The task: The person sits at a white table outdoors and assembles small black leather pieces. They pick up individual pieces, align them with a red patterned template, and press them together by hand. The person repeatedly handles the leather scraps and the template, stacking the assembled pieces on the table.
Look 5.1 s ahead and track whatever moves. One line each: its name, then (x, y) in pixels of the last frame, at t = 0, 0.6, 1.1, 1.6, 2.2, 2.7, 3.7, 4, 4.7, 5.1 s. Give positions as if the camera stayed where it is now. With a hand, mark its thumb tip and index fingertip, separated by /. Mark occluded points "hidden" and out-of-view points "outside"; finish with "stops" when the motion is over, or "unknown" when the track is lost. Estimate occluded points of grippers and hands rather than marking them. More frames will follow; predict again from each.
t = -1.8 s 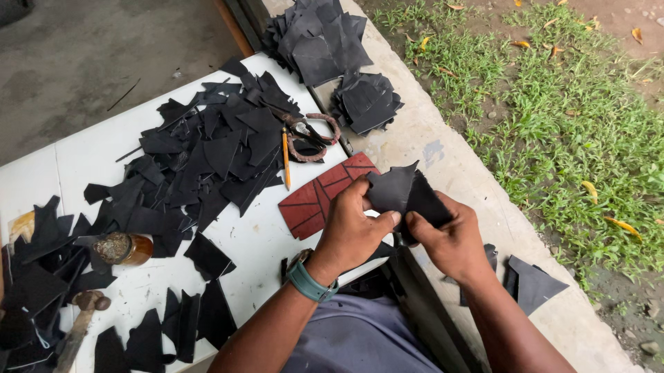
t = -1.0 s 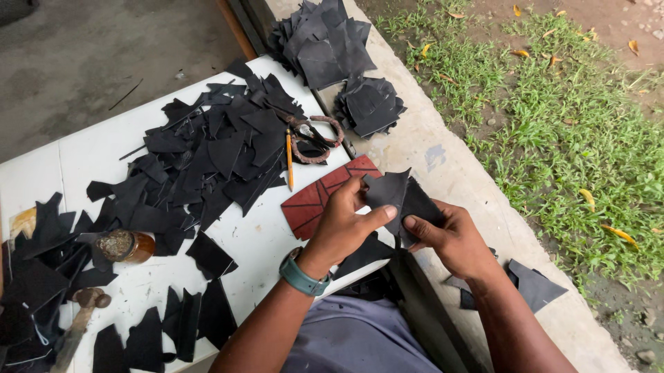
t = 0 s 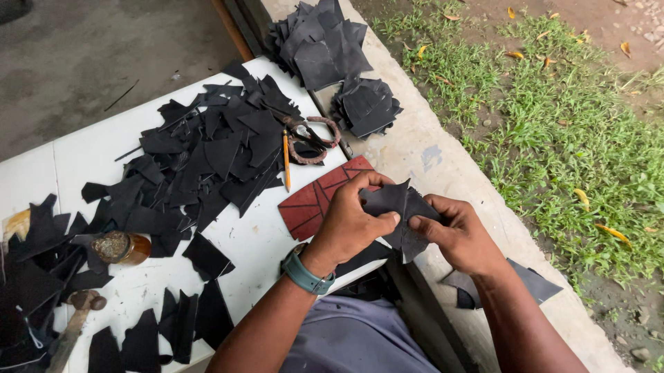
black leather piece with center seam: (403, 214) (403, 220) (407, 215) (413, 195) (407, 189) (412, 193) (405, 193) (420, 202) (409, 204) (405, 206)
left hand: (396, 217)/(393, 191) (396, 204)/(400, 203) (399, 208)/(401, 188) (407, 210)/(399, 183) (407, 210)/(399, 190) (409, 211)/(399, 186) (407, 208)/(387, 175) (410, 206)/(404, 185) (397, 228)/(394, 199) (396, 232)/(396, 200)
right hand: (413, 223)/(412, 227) (418, 211)/(417, 210) (418, 201)/(419, 201) (416, 230)/(414, 199) (416, 219)/(407, 189) (417, 224)/(411, 191) (417, 226)/(413, 193) (435, 250)/(435, 223) (418, 235)/(417, 209) (414, 237)/(413, 214)

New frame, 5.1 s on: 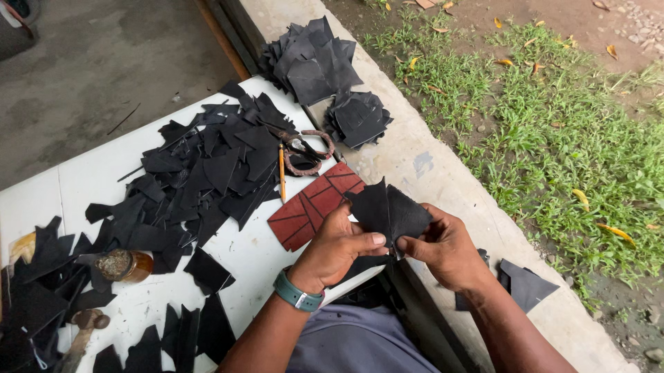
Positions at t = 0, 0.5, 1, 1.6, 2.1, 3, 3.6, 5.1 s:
black leather piece with center seam: (388, 211) (378, 215) (374, 130) (363, 133) stops
elongated black leather scrap: (467, 285) (467, 285) (467, 285) (467, 285) (406, 214) (323, 203) (351, 212) (361, 197)
angular black leather scrap: (528, 286) (528, 286) (528, 286) (528, 286) (491, 283) (414, 276) (379, 237) (369, 228)
left hand: (380, 236)/(380, 206) (377, 221)/(374, 212) (377, 131)/(367, 108) (439, 247)/(429, 226) (404, 222)/(401, 203) (327, 205)/(324, 200) (351, 224)/(353, 207) (355, 208)/(364, 179)
right hand: (399, 241)/(397, 219) (386, 228)/(387, 230) (393, 259)/(391, 243) (489, 283)/(509, 240) (423, 263)/(440, 224) (410, 260)/(417, 254) (383, 234)/(380, 223) (374, 222)/(374, 214)

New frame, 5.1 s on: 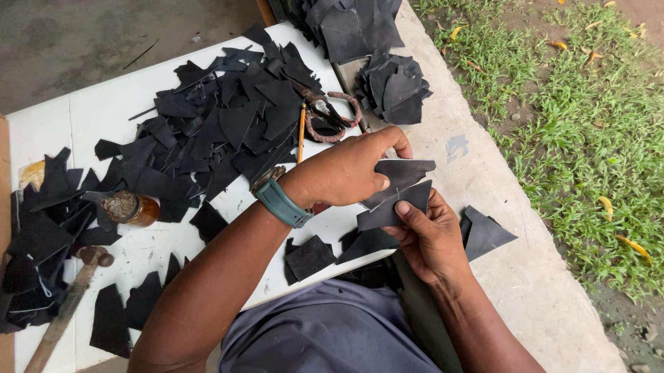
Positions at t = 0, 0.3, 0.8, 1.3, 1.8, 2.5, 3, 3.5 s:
elongated black leather scrap: (398, 174) (398, 175) (393, 193) (391, 205) (387, 207) (386, 208) (390, 211) (394, 210)
angular black leather scrap: (396, 207) (396, 207) (409, 207) (417, 222) (414, 220) (410, 219) (411, 220) (416, 217)
left hand: (386, 184)/(402, 153) (385, 183)/(403, 151) (392, 199)/(391, 164) (400, 205)/(410, 188) (395, 193)/(398, 171) (396, 188)/(393, 163) (402, 193)/(403, 181) (405, 189)/(403, 163)
right hand: (403, 202)/(404, 193) (402, 201)/(404, 193) (395, 206)/(405, 205) (416, 214)/(419, 202) (414, 206)/(414, 201) (415, 197)/(410, 203) (419, 195)/(416, 194) (426, 192)/(420, 189)

